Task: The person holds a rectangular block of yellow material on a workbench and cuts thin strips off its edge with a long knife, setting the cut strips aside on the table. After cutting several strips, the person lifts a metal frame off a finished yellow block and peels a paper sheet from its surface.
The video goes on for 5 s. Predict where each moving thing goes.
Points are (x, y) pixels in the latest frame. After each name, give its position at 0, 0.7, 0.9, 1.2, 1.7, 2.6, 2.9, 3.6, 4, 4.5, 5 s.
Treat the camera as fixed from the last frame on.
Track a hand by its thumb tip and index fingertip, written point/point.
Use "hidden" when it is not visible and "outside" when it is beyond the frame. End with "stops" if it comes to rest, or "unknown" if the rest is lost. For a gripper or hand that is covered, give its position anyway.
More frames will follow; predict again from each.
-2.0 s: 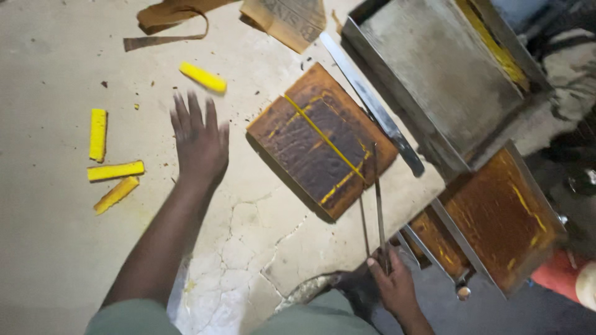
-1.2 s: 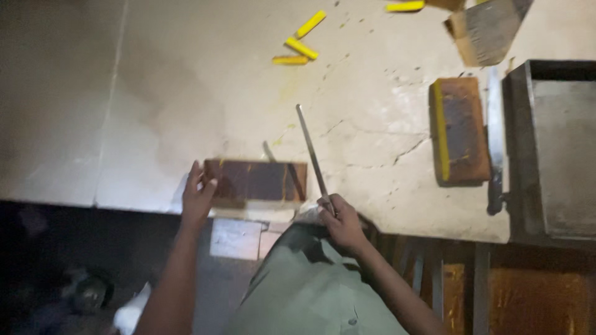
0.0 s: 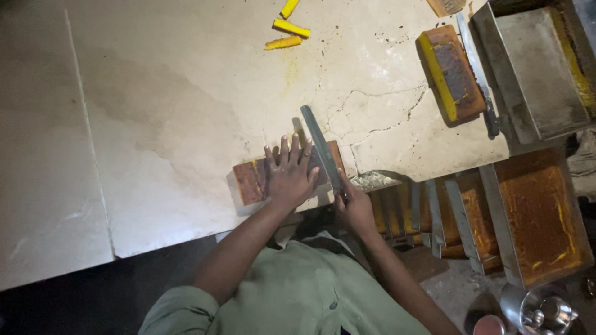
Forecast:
long slicing knife: (323, 154) (320, 155) (324, 165) (319, 167) (315, 174) (340, 146) (318, 153) (317, 155) (320, 167) (312, 150) (317, 167)
ragged dark crust flake: hidden hidden hidden hidden hidden (388, 84) (420, 68) stops
left hand: (317, 169)/(307, 139) (314, 171)/(305, 140) (314, 170)/(305, 140) (312, 171)/(304, 141) (311, 170)/(302, 140) (295, 173)/(282, 145) (307, 181)/(301, 152) stops
right hand: (336, 193)/(339, 167) (337, 198)/(338, 172) (336, 200)/(339, 174) (332, 205)/(336, 180) (325, 210)/(327, 183) (349, 186)/(348, 169) (335, 193)/(334, 170) (338, 196)/(337, 175) (339, 208)/(337, 187) (335, 197)/(332, 173) (336, 205)/(333, 183)

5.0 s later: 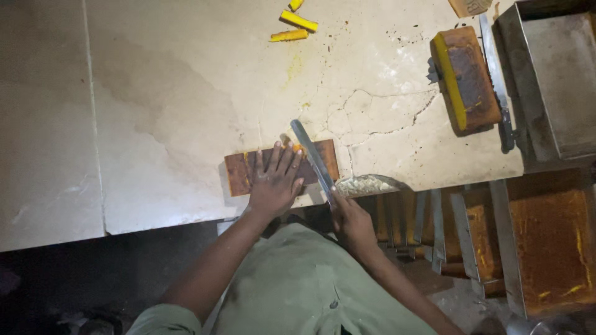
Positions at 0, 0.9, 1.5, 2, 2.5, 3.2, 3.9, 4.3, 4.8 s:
long slicing knife: (318, 166) (317, 150) (307, 156) (313, 158) (305, 155) (299, 159) (309, 151) (301, 151) (301, 159)
small round orange crust piece: hidden (313, 177) (321, 119) stops
left hand: (302, 180)/(298, 151) (293, 174)/(283, 146) (299, 178)/(292, 149) (295, 178)/(289, 149) (292, 176)/(286, 148) (293, 176)/(287, 148) (288, 180)/(282, 149) (294, 180)/(289, 150) (293, 180)/(290, 149)
right hand: (333, 206)/(332, 183) (325, 188)/(326, 173) (329, 202)/(327, 182) (336, 201)/(336, 176) (329, 198)/(327, 179) (315, 200)/(311, 180) (324, 192)/(323, 175) (320, 201)/(319, 180) (313, 201)/(310, 182)

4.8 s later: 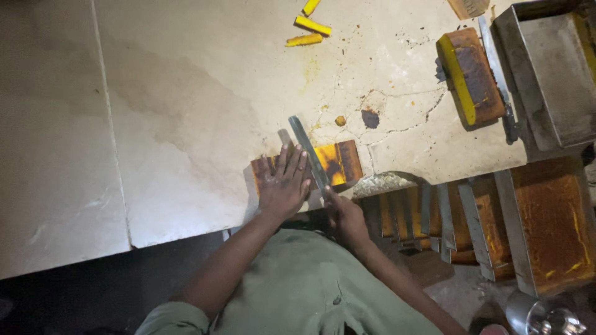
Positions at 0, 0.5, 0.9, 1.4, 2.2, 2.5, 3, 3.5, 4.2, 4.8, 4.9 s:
long slicing knife: (313, 161) (300, 146) (306, 166) (313, 206) (342, 160) (329, 183) (320, 156) (318, 184) (315, 159) (322, 176) (321, 162)
brown-crusted yellow block: (306, 168) (308, 168) (310, 166) (296, 171) (288, 179) (268, 189) (270, 187) (264, 189) (266, 185) stops
yellow end slice: hidden hidden hidden hidden hidden hidden hidden (324, 178) (324, 43) stops
left hand: (307, 182)/(303, 152) (307, 180)/(304, 153) (307, 184)/(304, 154) (278, 154)/(275, 150) (320, 197)/(317, 147) (305, 208)/(301, 157) (322, 180)/(315, 152) (316, 184)/(311, 156) (311, 177)/(304, 148) (319, 177)/(311, 149) (317, 175)/(309, 145)
right hand: (327, 202)/(323, 183) (313, 200)/(313, 181) (325, 211)/(324, 196) (348, 217)/(342, 202) (363, 205)/(364, 189) (345, 236)/(348, 217) (338, 207)/(339, 195) (328, 238)/(334, 224) (331, 216)/(335, 198) (338, 237)/(340, 205) (337, 221)/(339, 200)

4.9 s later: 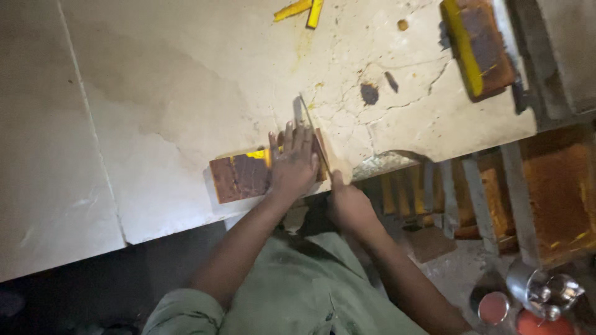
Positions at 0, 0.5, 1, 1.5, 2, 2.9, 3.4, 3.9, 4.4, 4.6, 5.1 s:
long slicing knife: (319, 142) (324, 175) (316, 152) (313, 142) (319, 174) (303, 134) (306, 153) (318, 184) (317, 186) (306, 162) (317, 186)
brown-crusted yellow block: (267, 170) (270, 172) (272, 170) (272, 171) (274, 173) (276, 167) (279, 166) (281, 167) stops
left hand: (315, 157)/(305, 126) (315, 159)/(304, 132) (311, 159)/(301, 134) (309, 158)/(298, 131) (310, 162)/(298, 137) (306, 156)/(291, 128) (302, 159)/(288, 132) (300, 163)/(286, 135) (298, 163)/(284, 135) stops
right hand: (338, 203)/(339, 181) (341, 245)/(344, 211) (330, 215)/(334, 190) (326, 206)/(333, 182) (337, 239)/(338, 210) (317, 195)/(324, 168) (330, 211)/(329, 192) (334, 242)/(335, 214) (331, 253)/(336, 215) (328, 223)/(326, 191) (335, 242)/(337, 220)

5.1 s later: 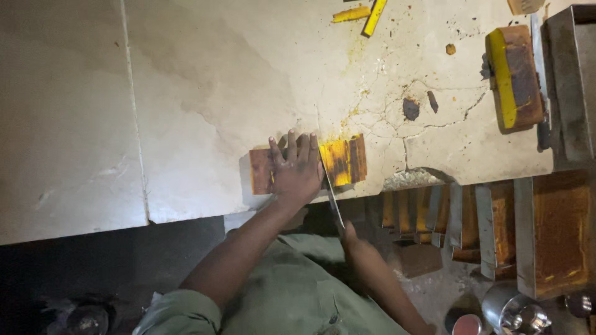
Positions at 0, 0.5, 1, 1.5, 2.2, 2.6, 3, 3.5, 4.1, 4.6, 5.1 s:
long slicing knife: (331, 191) (327, 183) (310, 136) (310, 139) (304, 132) (312, 175) (309, 170) (297, 136) (302, 148) (314, 193) (301, 176)
left hand: (319, 167)/(310, 137) (315, 165)/(307, 134) (309, 161)/(302, 134) (308, 158)/(299, 133) (304, 161)/(297, 131) (306, 166)/(296, 139) (300, 165)/(293, 134) (295, 155)/(286, 127) (297, 160)/(287, 131) (300, 168)/(289, 136) (292, 166)/(284, 135)
right hand: (343, 248)/(345, 227) (334, 244)/(338, 208) (316, 204)/(328, 172) (309, 203)/(322, 179) (303, 198)/(319, 165) (317, 238)/(327, 213) (309, 242)/(324, 201) (294, 192)/(303, 157) (306, 211)/(319, 187) (323, 249)/(323, 221) (310, 244)/(317, 211)

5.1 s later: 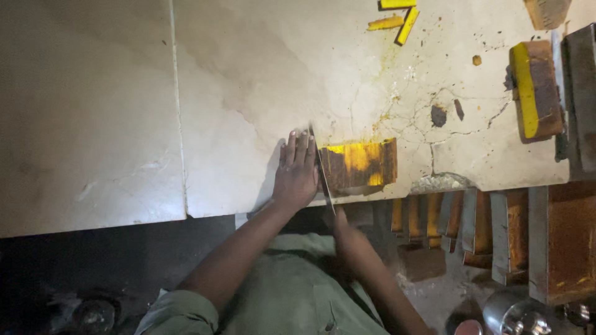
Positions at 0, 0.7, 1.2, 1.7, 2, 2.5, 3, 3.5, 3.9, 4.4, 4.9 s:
long slicing knife: (324, 177) (325, 192) (308, 131) (311, 159) (309, 151) (305, 143) (305, 178) (298, 149) (301, 176) (304, 151) (397, 144)
yellow end slice: hidden hidden hidden hidden hidden hidden hidden hidden hidden (286, 171) (270, 135)
left hand: (316, 167)/(310, 137) (311, 170)/(306, 139) (307, 164)/(300, 135) (306, 166)/(301, 136) (304, 165)/(299, 134) (301, 163)/(297, 133) (300, 167)/(294, 137) (292, 162)/(284, 137) (292, 167)/(286, 138) (285, 163)/(275, 147) (269, 135)/(261, 137)
right hand: (332, 243)/(338, 211) (324, 257)/(340, 216) (314, 200)/(324, 169) (316, 226)/(323, 203) (309, 221)/(318, 189) (306, 208)/(318, 179) (310, 231)/(317, 229) (297, 209)/(307, 194) (303, 244)/(312, 217) (302, 213)/(314, 194) (393, 191)/(389, 191)

